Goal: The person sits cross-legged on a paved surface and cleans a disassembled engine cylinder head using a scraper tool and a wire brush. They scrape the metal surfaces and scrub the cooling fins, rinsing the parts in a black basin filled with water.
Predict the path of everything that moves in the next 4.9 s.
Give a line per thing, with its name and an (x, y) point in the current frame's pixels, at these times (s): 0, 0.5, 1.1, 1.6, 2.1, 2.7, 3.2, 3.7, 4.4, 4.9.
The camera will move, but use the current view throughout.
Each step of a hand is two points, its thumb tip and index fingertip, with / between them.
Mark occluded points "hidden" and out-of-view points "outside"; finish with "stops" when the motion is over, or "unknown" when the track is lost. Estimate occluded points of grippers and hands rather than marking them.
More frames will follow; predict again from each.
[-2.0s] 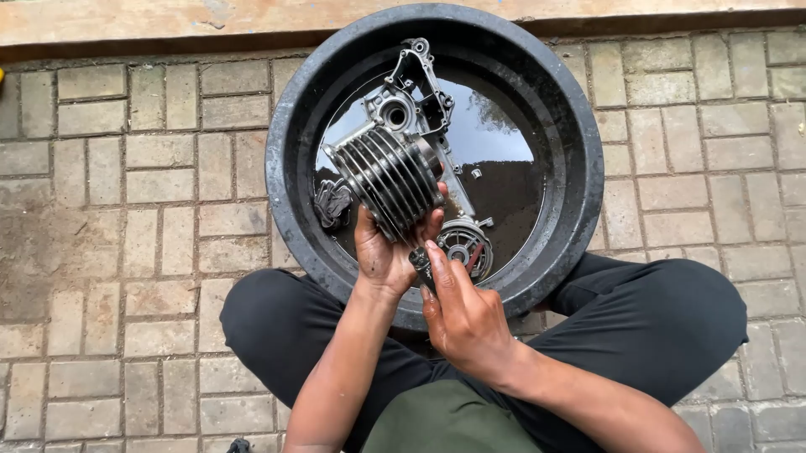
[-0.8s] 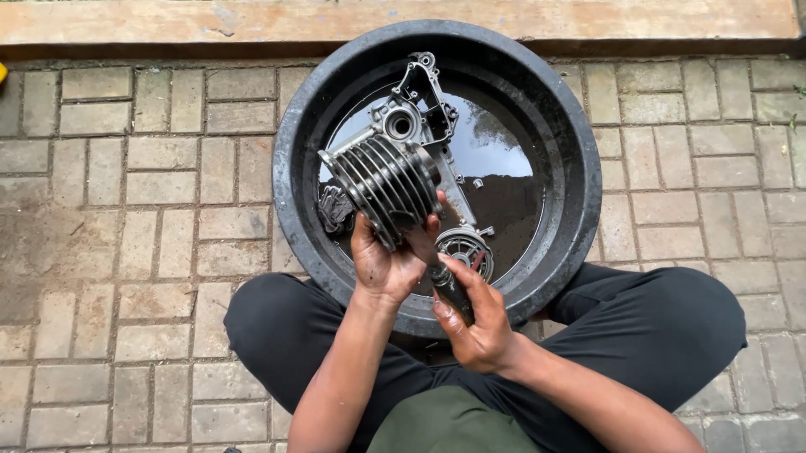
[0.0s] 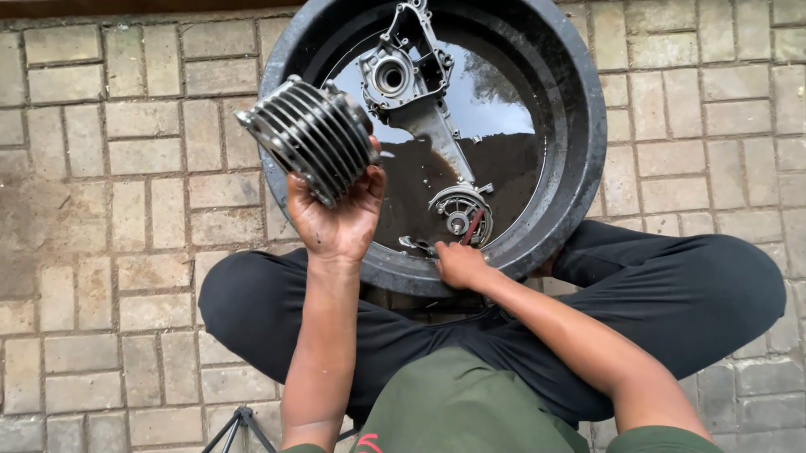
finned metal engine cylinder: (310, 138) (328, 138) (329, 139) (316, 137) (311, 137) (352, 138) (365, 133) (367, 136) (354, 133) (320, 136)
scraper with yellow and black handle: (426, 248) (427, 255) (433, 238) (445, 209) (469, 199) (424, 228) (417, 230) (464, 208) (472, 193) (421, 245)
left hand: (308, 165)/(338, 138) (327, 166)/(358, 144) (326, 169)/(358, 140) (312, 165)/(346, 136) (306, 164)/(340, 136) (348, 154)/(391, 119) (353, 153)/(401, 121) (365, 157)/(397, 138) (352, 157)/(381, 137) (323, 158)/(349, 141)
right hand: (438, 261)/(442, 253) (431, 263)/(437, 259) (438, 234)/(435, 245) (472, 201)/(455, 203) (524, 212)/(490, 193) (460, 266)/(440, 219) (436, 271)/(435, 225) (490, 251)/(478, 201) (498, 224)/(482, 186) (427, 257)/(430, 249)

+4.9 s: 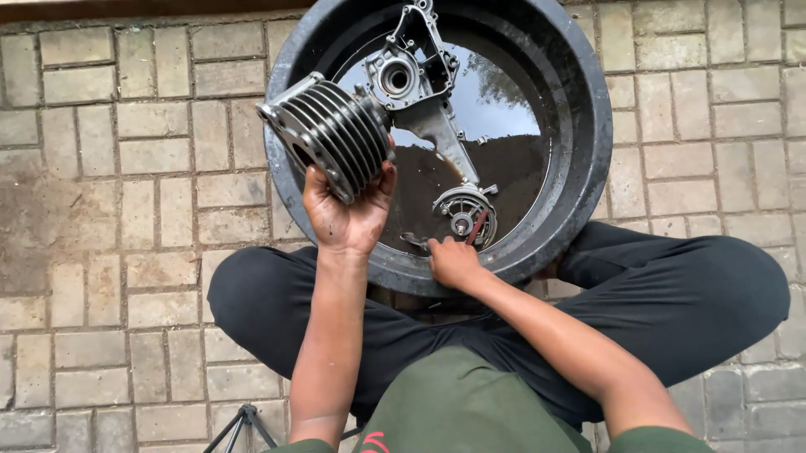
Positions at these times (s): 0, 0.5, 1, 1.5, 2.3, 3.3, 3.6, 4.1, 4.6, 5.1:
finned metal engine cylinder: (327, 136) (335, 140) (307, 130) (354, 128) (360, 128) (370, 130) (376, 128) stops
scraper with yellow and black handle: (426, 245) (424, 233) (489, 189) (432, 219) (437, 200) (443, 200) (460, 198) (441, 212) (446, 208) (441, 214)
left hand: (330, 158)/(356, 141) (333, 161)/(359, 145) (312, 152)/(339, 125) (343, 147)/(389, 114) (362, 147)/(389, 119) (373, 150)/(402, 121) (369, 148)/(410, 118) (367, 154)/(406, 118) (383, 153)/(411, 123) (373, 150)/(409, 117)
right hand: (432, 258)/(435, 250) (430, 234)/(424, 239) (537, 196)/(505, 182) (464, 262)/(463, 218) (457, 245)/(464, 199) (460, 241)/(465, 191) (482, 251)/(485, 194) (464, 264)/(472, 214) (463, 256)/(475, 207) (449, 257)/(463, 213)

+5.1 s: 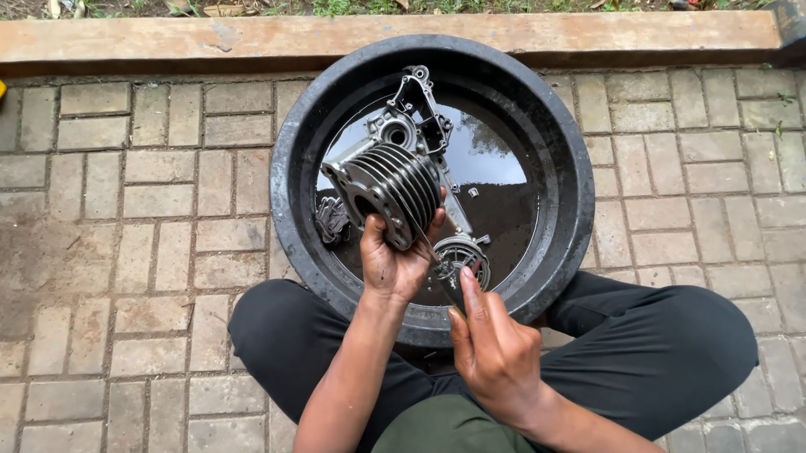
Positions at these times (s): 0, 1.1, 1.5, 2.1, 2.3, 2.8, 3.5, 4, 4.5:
scraper with yellow and black handle: (445, 273) (442, 267) (440, 263) (440, 277) (433, 280) (434, 274) (426, 280) (439, 287) (431, 282)
left hand: (380, 211)/(412, 180) (395, 213)/(426, 187) (392, 212)/(424, 191) (379, 214)/(418, 185) (378, 215)/(421, 186) (374, 208)/(419, 185) (380, 214)/(424, 188) (369, 212)/(407, 185) (371, 218)/(413, 191)
right hand: (453, 314)/(465, 273) (446, 308)/(458, 268) (447, 305)/(459, 263) (447, 319)/(457, 278) (444, 322)/(450, 280) (447, 318)/(451, 271) (430, 325)/(440, 280) (446, 333)/(456, 283) (436, 325)/(446, 280)

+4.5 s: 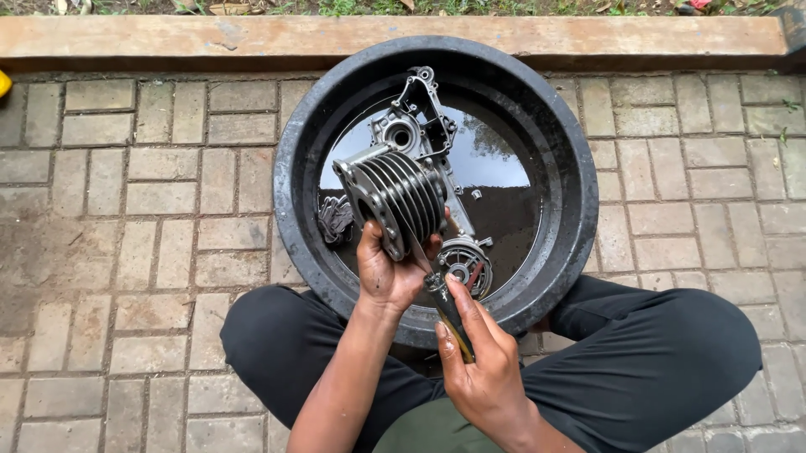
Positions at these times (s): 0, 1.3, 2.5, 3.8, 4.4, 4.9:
finned metal engine cylinder: (392, 201) (354, 236) (401, 196) (431, 176) (424, 174) (410, 171)
scraper with yellow and black handle: (436, 284) (418, 291) (568, 174) (510, 222) (469, 242) (487, 216)
left hand: (376, 219)/(418, 193) (354, 247)/(374, 237) (376, 208)/(414, 211) (414, 191)/(465, 172) (408, 190)/(459, 171) (398, 190)/(443, 173)
right hand: (441, 328)/(452, 282) (418, 305)/(427, 301) (621, 119)/(625, 164) (512, 238)/(533, 232) (463, 263)/(482, 260) (492, 230)/(515, 228)

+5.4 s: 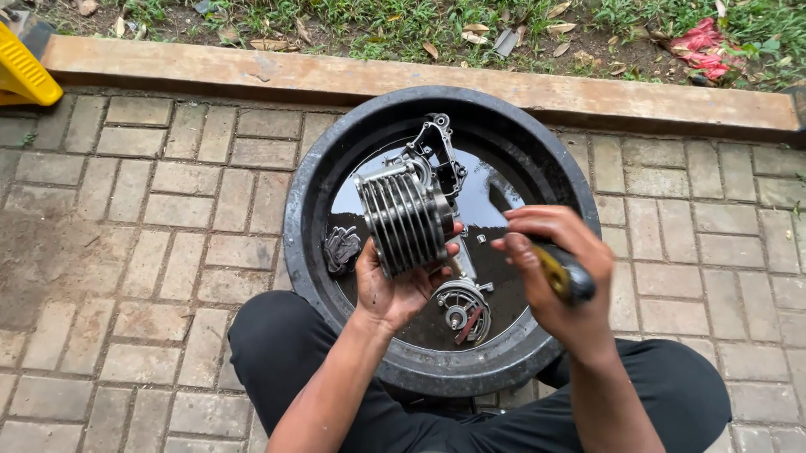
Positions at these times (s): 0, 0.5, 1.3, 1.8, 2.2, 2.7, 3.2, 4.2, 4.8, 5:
finned metal engine cylinder: (405, 220) (428, 238) (477, 252) (582, 237) (603, 243) (513, 244) (459, 250) (425, 271) (429, 272) (414, 271)
scraper with yellow and black handle: (549, 262) (509, 250) (537, 277) (552, 278) (566, 280) (585, 282) (520, 270) (495, 306) (489, 311) (496, 303)
left hand: (376, 228)/(441, 214) (414, 252)/(438, 251) (461, 300)/(414, 207) (413, 296)/(393, 280) (387, 299)/(388, 291) (412, 218)/(428, 205) (451, 283)/(457, 259) (398, 262)/(411, 237) (438, 314)/(396, 226) (404, 300)/(408, 249)
right hand: (507, 241)/(509, 231) (457, 273)/(485, 249) (495, 293)/(485, 254) (599, 301)/(564, 270) (620, 316)/(595, 283) (527, 309)/(543, 245) (476, 310)/(521, 265) (443, 322)/(484, 306) (443, 323)/(476, 314) (465, 307)/(478, 300)

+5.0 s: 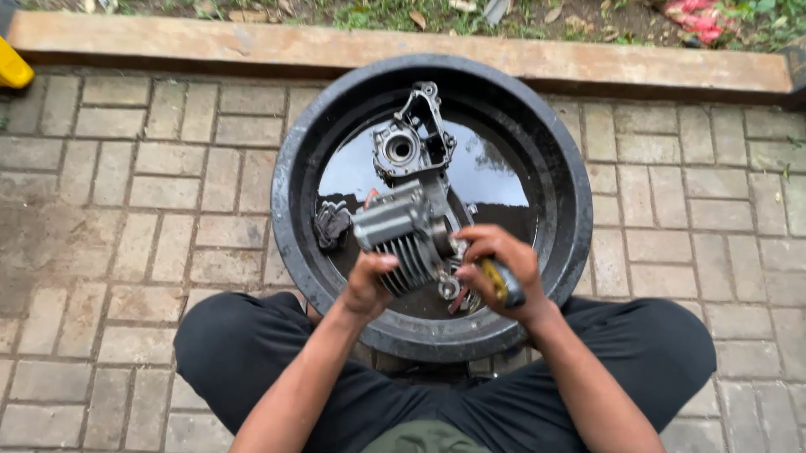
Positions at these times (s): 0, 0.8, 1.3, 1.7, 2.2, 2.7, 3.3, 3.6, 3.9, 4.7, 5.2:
finned metal engine cylinder: (403, 237) (379, 236) (387, 242) (392, 241) (392, 241) (393, 242) (404, 253) (410, 259) stops
scraper with yellow and black handle: (485, 264) (530, 223) (514, 240) (518, 249) (521, 258) (518, 261) (529, 250) (537, 249) (541, 259) (538, 253) (549, 253)
left hand: (394, 267)/(398, 217) (326, 233)/(366, 185) (330, 229)/(379, 214) (338, 223)/(409, 233) (338, 221)/(404, 229) (342, 219)/(402, 227) (346, 230)/(397, 231) (351, 229)/(397, 232) (350, 238)/(410, 226) (352, 241)/(415, 229) (358, 234)/(418, 229)
right hand: (454, 269)/(468, 263) (545, 227)/(547, 215) (522, 249)/(532, 233) (521, 259)/(536, 245) (518, 269)/(542, 254) (519, 273)/(541, 255) (531, 247)/(551, 238) (538, 246)/(559, 240) (537, 258)/(562, 247) (536, 243)/(556, 241) (541, 251)/(569, 246)

